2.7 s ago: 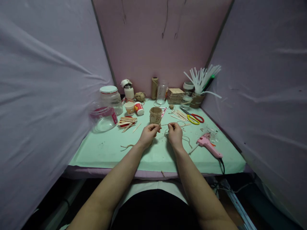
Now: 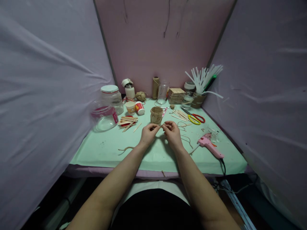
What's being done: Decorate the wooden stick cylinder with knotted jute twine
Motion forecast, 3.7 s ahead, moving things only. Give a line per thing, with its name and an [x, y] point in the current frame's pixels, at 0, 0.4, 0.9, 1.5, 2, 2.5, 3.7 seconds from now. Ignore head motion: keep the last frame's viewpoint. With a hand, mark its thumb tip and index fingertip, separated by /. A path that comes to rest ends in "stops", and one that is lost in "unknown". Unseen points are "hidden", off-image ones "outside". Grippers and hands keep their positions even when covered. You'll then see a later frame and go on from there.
left hand: [161, 126]/[160, 128] [160, 126]/[160, 128] [160, 126]/[161, 126] [160, 128]/[159, 129] [161, 128]/[160, 127] [161, 128]/[159, 127] [151, 136]/[150, 137]
right hand: [163, 125]/[165, 123] [162, 125]/[165, 123] [162, 126]/[161, 127] [161, 127]/[161, 128] [163, 125]/[163, 127] [165, 123]/[165, 126] [171, 126]/[171, 128]

